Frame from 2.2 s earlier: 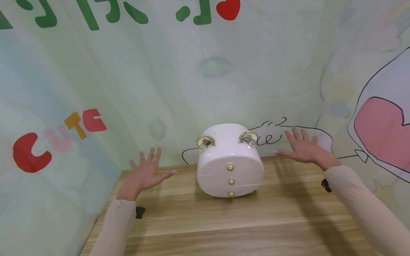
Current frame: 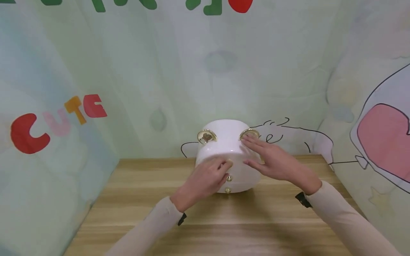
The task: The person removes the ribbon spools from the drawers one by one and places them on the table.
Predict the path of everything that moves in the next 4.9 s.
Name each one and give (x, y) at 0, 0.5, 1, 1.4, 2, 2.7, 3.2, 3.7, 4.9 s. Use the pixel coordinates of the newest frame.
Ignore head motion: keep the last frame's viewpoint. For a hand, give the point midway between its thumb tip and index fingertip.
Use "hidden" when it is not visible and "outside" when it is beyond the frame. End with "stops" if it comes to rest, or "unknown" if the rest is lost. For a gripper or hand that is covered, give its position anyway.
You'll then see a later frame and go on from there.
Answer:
white arched top drawer with gold knob: (231, 160) (231, 160) (231, 160) (234, 160) (231, 160) (231, 166) (232, 171) (233, 177) (232, 189)
left hand: (222, 169) (221, 164) (222, 164) (222, 162) (223, 164) (224, 172) (225, 178) (227, 185) (228, 199)

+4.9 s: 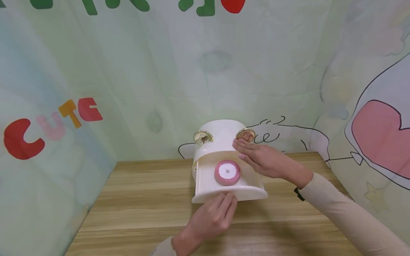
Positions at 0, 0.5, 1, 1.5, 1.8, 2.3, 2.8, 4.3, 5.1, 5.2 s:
pink ribbon spool: (227, 172) (227, 172) (227, 172) (227, 172) (227, 172) (227, 172) (236, 174) (236, 175) (229, 176) (229, 176)
left hand: (225, 199) (225, 198) (229, 199) (222, 180) (222, 173) (223, 173) (228, 175) (226, 177) (222, 175) (221, 175)

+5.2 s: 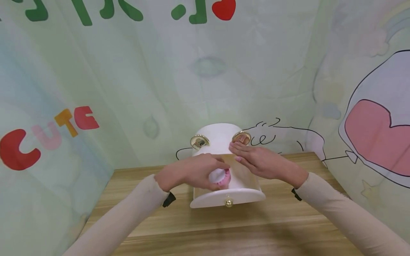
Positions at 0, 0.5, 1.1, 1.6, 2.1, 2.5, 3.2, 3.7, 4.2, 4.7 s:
pink ribbon spool: (220, 177) (211, 172) (189, 165) (174, 162) (168, 166) (168, 171) (173, 177) (174, 182) stops
left hand: (218, 178) (209, 173) (188, 166) (172, 162) (166, 169) (167, 172) (170, 180) (172, 182) stops

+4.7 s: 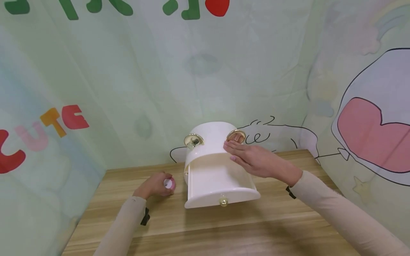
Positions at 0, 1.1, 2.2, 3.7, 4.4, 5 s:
white arched top drawer with gold knob: (222, 191) (222, 191) (222, 191) (222, 191) (221, 181) (218, 171)
left hand: (166, 185) (171, 167) (201, 192) (219, 203) (217, 191) (214, 181)

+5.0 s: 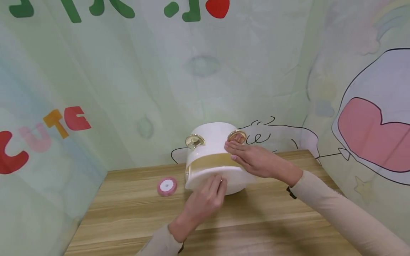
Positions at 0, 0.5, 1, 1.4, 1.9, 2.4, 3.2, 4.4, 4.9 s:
white arched top drawer with gold knob: (219, 171) (218, 165) stops
left hand: (215, 181) (213, 173) (214, 167) (215, 168) (214, 168) (215, 174) (215, 180) stops

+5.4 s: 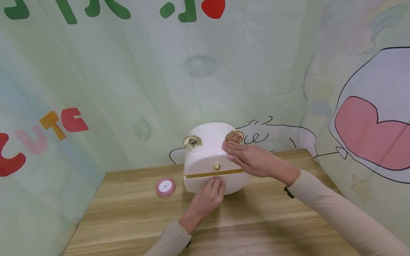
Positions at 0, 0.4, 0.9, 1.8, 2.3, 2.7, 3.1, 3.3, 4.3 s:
white rectangular middle drawer with gold knob: (220, 182) (219, 184) (219, 190) (222, 199) (222, 202) (222, 203) stops
left hand: (213, 182) (214, 187) (216, 195) (219, 209) (218, 213) (218, 216) (219, 219) (220, 219) (220, 216)

